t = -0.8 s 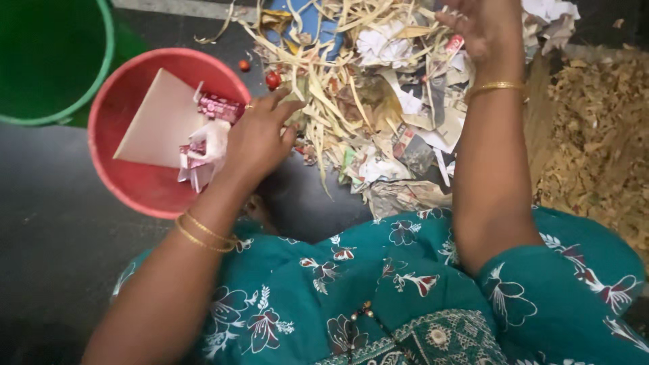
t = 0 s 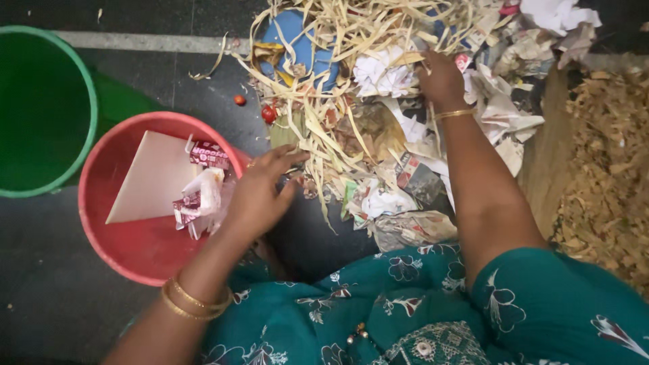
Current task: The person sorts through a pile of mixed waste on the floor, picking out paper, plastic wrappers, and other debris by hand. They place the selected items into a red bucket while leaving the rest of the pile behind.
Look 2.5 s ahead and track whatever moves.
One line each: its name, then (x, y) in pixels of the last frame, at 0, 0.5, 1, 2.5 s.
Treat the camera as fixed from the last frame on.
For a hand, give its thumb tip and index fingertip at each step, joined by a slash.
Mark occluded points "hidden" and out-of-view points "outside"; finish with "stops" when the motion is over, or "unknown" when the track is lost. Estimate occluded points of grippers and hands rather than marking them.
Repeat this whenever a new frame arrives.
crumpled white paper: (383, 73) (394, 74) (357, 161) (357, 145)
left hand: (299, 180)/(305, 155) (295, 185)/(304, 159) (302, 191)/(314, 166) (309, 185)/(313, 164)
right hand: (417, 70)/(422, 56) (406, 96)/(404, 92) (345, 160)/(355, 157) (394, 136)/(400, 130)

